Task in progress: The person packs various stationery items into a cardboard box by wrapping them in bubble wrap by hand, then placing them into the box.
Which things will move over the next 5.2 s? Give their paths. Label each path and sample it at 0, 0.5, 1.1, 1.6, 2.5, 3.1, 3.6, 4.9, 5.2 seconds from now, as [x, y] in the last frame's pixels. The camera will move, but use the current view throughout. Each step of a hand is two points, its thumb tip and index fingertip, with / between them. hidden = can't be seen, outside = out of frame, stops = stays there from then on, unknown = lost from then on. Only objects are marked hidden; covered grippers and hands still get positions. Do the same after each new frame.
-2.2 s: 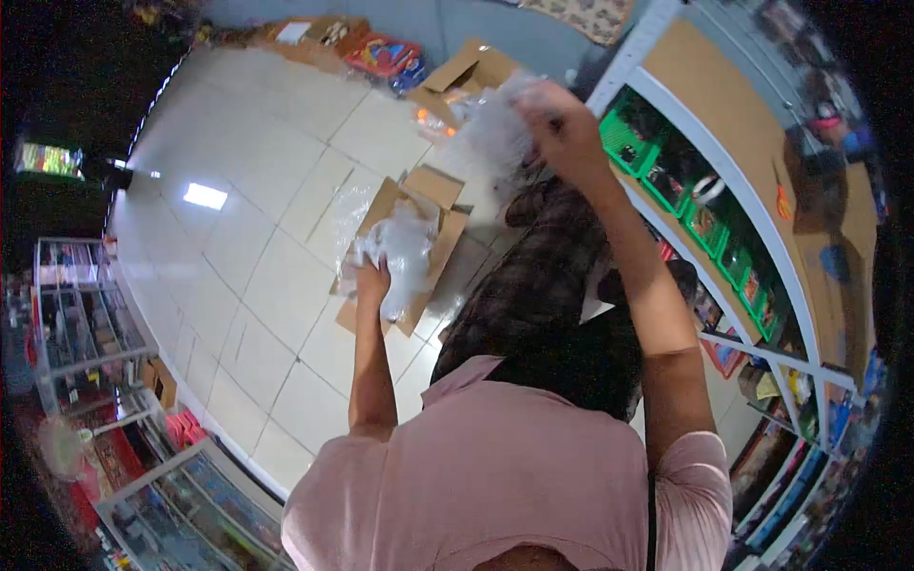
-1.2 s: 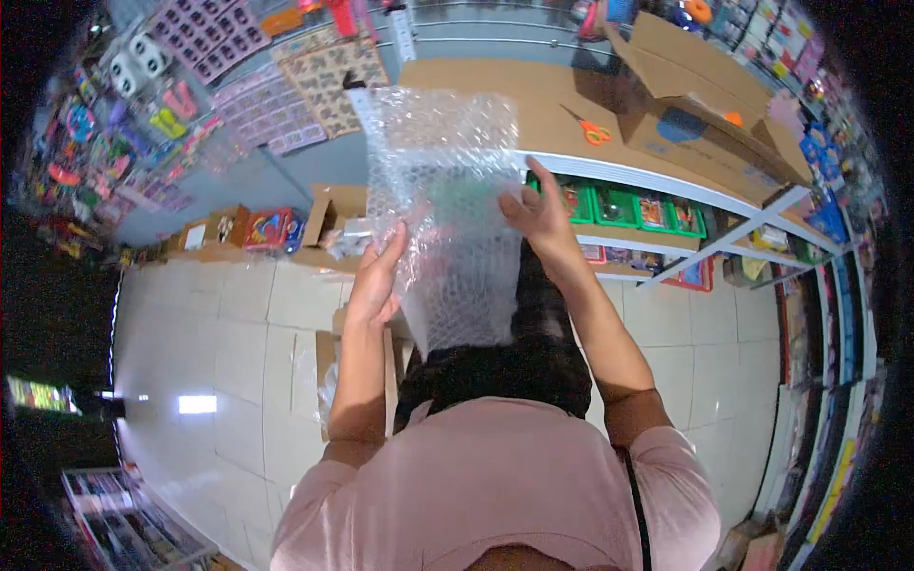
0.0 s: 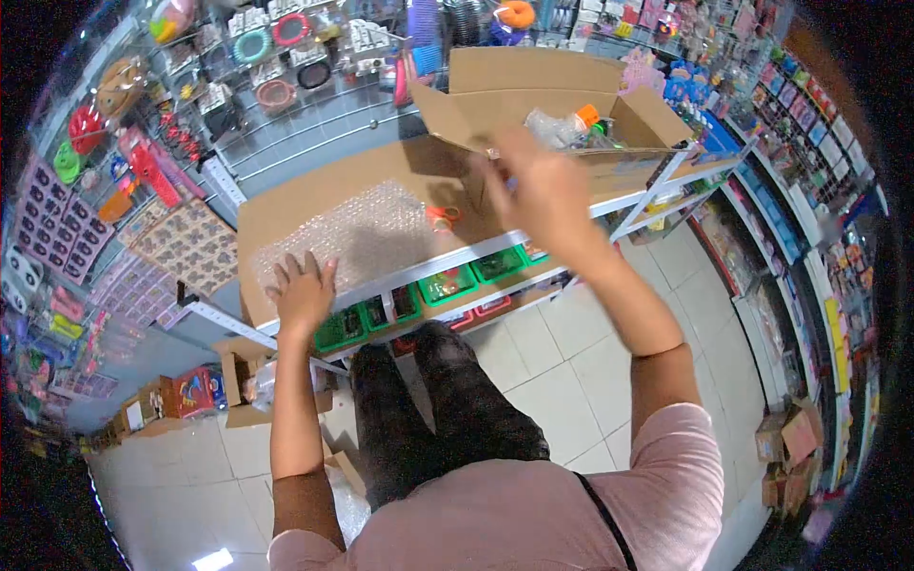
large bubble wrap sheet: [350, 240] [347, 221] [347, 221] [353, 229] [336, 241] [356, 232] [343, 223] [328, 206] [321, 232]
white and orange tube: [583, 118] [583, 118] [529, 135] [420, 180] [327, 255] [360, 262] [354, 255] [335, 206] [321, 235]
left hand: [333, 263]/[305, 255] [338, 255]/[306, 236] [338, 256]/[306, 234] [325, 260]/[306, 257] [320, 301]/[318, 294] [351, 275]/[327, 242] [333, 243]/[327, 242] [306, 208]/[285, 201] [328, 243]/[332, 233]
right hand: [487, 167]/[488, 147] [604, 102]/[594, 98] [595, 103]/[594, 94] [450, 182]/[459, 153] [335, 248]/[350, 237] [378, 236]/[390, 224] [371, 256]/[364, 233] [351, 209]/[351, 191] [335, 214]/[337, 214]

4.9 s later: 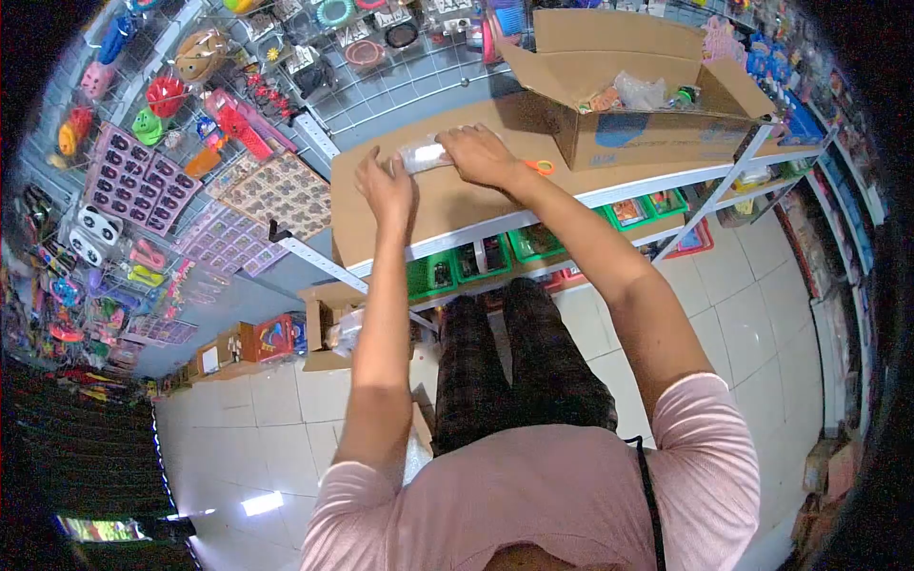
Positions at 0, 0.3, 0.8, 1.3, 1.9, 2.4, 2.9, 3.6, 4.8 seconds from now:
large bubble wrap sheet: [423, 156] [416, 176] [395, 301] [372, 334] [373, 338] [368, 338] [367, 337] [373, 338] [364, 328]
white and orange tube: [430, 154] [417, 176] [396, 300] [377, 335] [379, 341] [378, 346] [376, 345] [375, 343] [376, 335]
left hand: [400, 156]/[380, 150] [424, 185]/[427, 178] [386, 307]/[393, 257] [376, 344]/[393, 312] [366, 339]/[383, 322] [364, 339]/[378, 326] [366, 338]/[375, 326] [372, 339]/[383, 328] [362, 339]/[377, 316]
right hand: [446, 158]/[445, 142] [431, 160]/[432, 161] [444, 282]/[456, 227] [409, 355]/[406, 328] [483, 252]/[487, 244] [432, 258]/[433, 230] [434, 247]/[438, 233] [431, 255]/[425, 229] [394, 294]/[400, 285]

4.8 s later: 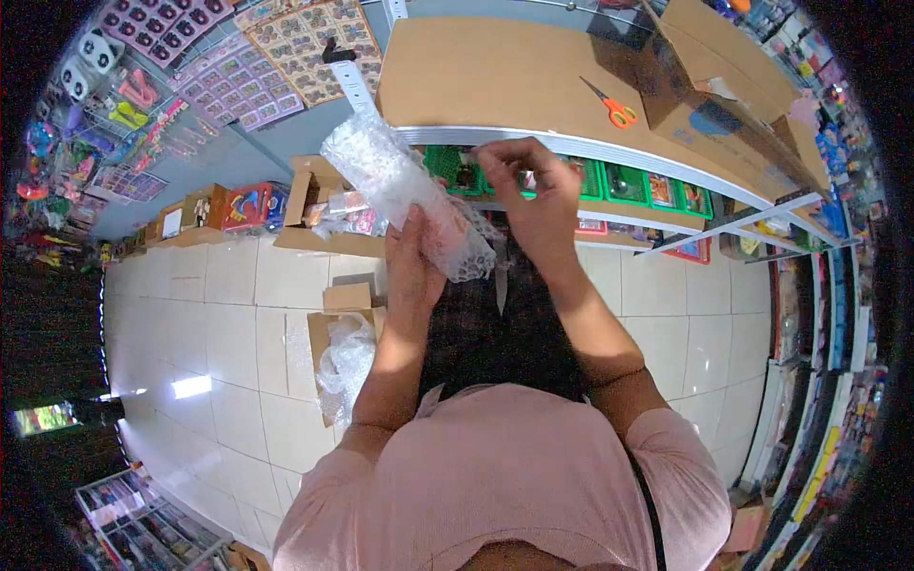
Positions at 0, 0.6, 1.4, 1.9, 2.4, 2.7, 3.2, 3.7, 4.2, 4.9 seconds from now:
large bubble wrap sheet: [408, 196] [428, 194] [520, 237] [521, 254] [472, 256] [477, 249] [504, 269] [511, 231] [520, 259] [525, 264]
white and orange tube: [420, 208] [430, 195] [520, 253] [518, 261] [476, 243] [480, 235] [501, 256] [511, 222] [519, 253] [525, 256]
left hand: [404, 207]/[426, 187] [451, 220]/[450, 190] [517, 238]/[522, 236] [535, 266]/[522, 256] [430, 232]/[471, 223] [450, 250]/[469, 230] [505, 267]/[487, 215] [512, 265]/[504, 227] [527, 279]/[509, 215] [536, 271]/[516, 214]
right hand: [483, 161]/[490, 155] [485, 221]/[490, 204] [526, 202]/[540, 140] [529, 207]/[511, 204] [473, 314]/[441, 300] [469, 317]/[447, 294] [507, 226]/[504, 179] [555, 188]/[563, 140] [562, 194]/[557, 170] [589, 184]/[583, 163]

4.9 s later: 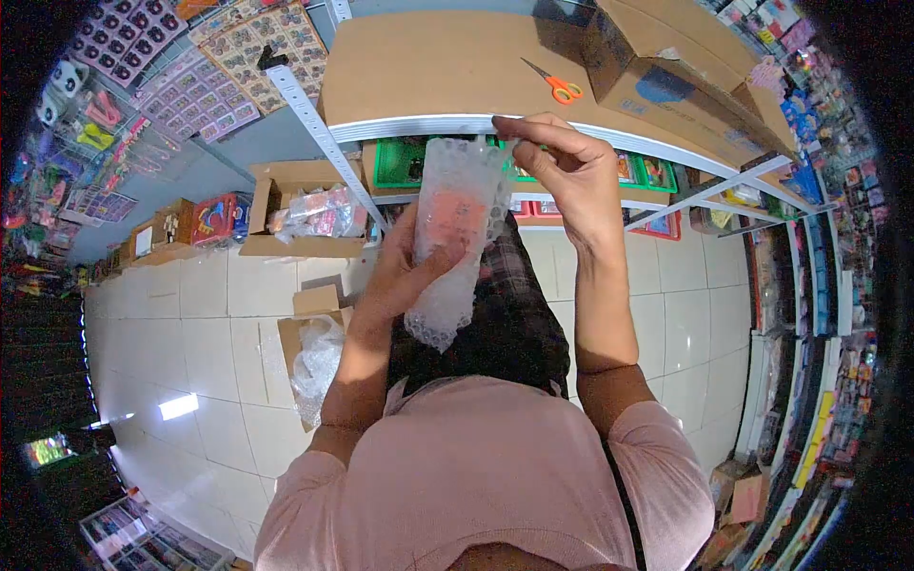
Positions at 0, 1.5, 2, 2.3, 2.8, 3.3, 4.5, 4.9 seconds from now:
large bubble wrap sheet: [454, 240] [465, 245] [450, 238] [441, 229] [415, 227] [378, 198] [430, 244] [435, 260]
white and orange tube: [456, 233] [469, 247] [449, 248] [440, 229] [408, 218] [358, 202] [428, 268] [432, 279]
left hand: [465, 246]/[446, 193] [471, 284]/[447, 209] [466, 262]/[428, 192] [458, 244]/[429, 189] [405, 207]/[393, 177] [345, 211]/[326, 187] [426, 227]/[424, 207] [436, 235]/[427, 208]
right hand: [511, 152]/[503, 131] [476, 196]/[458, 162] [470, 215]/[454, 198] [473, 196]/[451, 186] [465, 149]/[433, 156] [432, 206]/[458, 125] [447, 210]/[461, 147] [448, 212]/[457, 156]

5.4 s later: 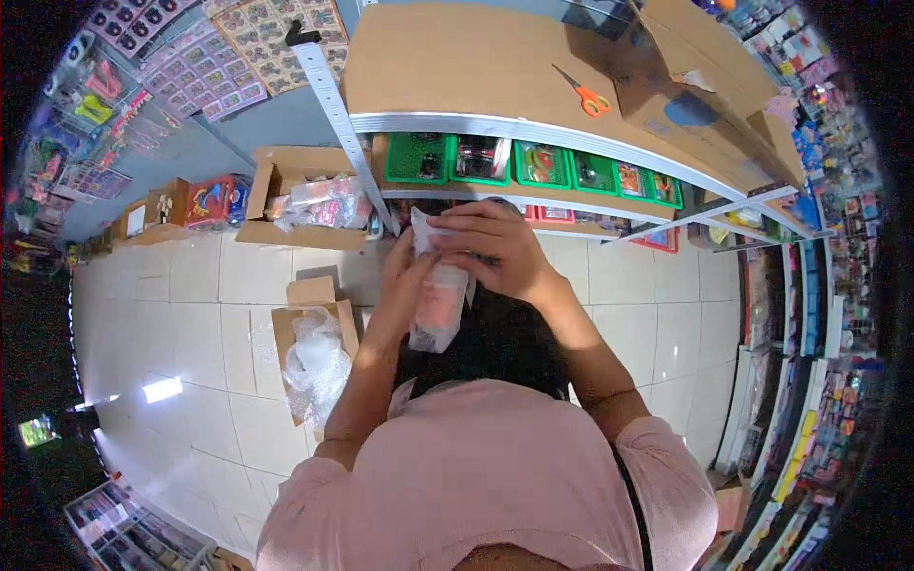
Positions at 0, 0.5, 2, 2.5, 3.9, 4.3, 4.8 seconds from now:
large bubble wrap sheet: [441, 281] [382, 246] [347, 206] [337, 207] [310, 198] [310, 198] hidden
white and orange tube: [440, 291] [375, 262] [347, 206] [337, 207] hidden hidden hidden
left hand: [436, 253]/[431, 225] [364, 231]/[368, 211] [355, 220]/[344, 217] [351, 227]/[332, 222] [322, 228]/[315, 224] [201, 466]/[199, 464] outside
right hand: [450, 267]/[441, 238] [412, 255]/[373, 222] [458, 217]/[455, 161] [454, 217]/[445, 158] [372, 211]/[341, 172] [235, 186]/[175, 158] [174, 546]/[147, 542]

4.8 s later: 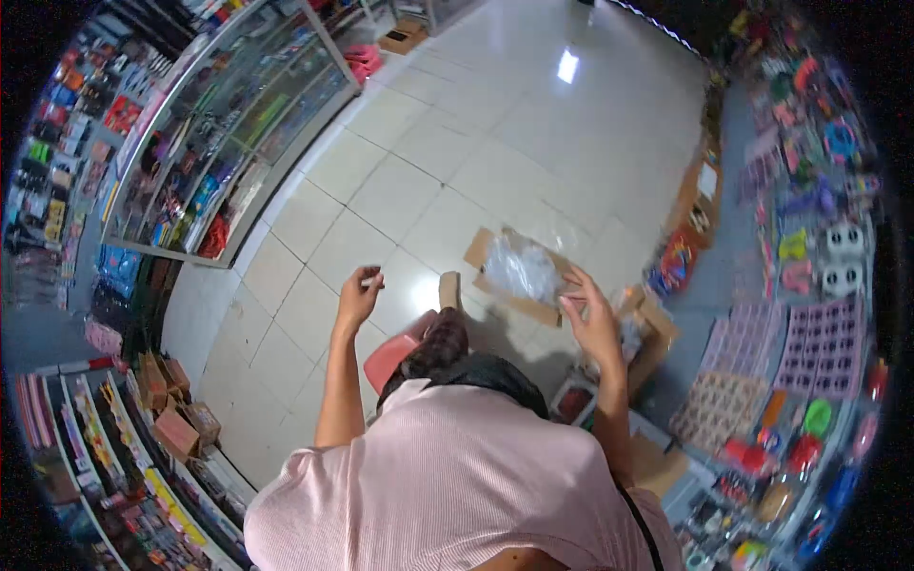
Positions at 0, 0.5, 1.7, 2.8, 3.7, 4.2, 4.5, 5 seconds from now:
small bubble wrap piece: hidden hidden hidden hidden [355, 55] [367, 75] [321, 71] [420, 186]
left hand: [381, 275]/[377, 269] [306, 105]/[308, 105] outside/[334, 1] [379, 31]/[387, 39] [352, 52]/[351, 59] [366, 69]/[364, 83] [336, 41]/[326, 52] [475, 87]/[482, 101]
right hand: [565, 301]/[574, 266] [456, 93]/[460, 71] outside outside outside [305, 8]/[291, 18] [305, 76]/[314, 101] [404, 183]/[410, 187]

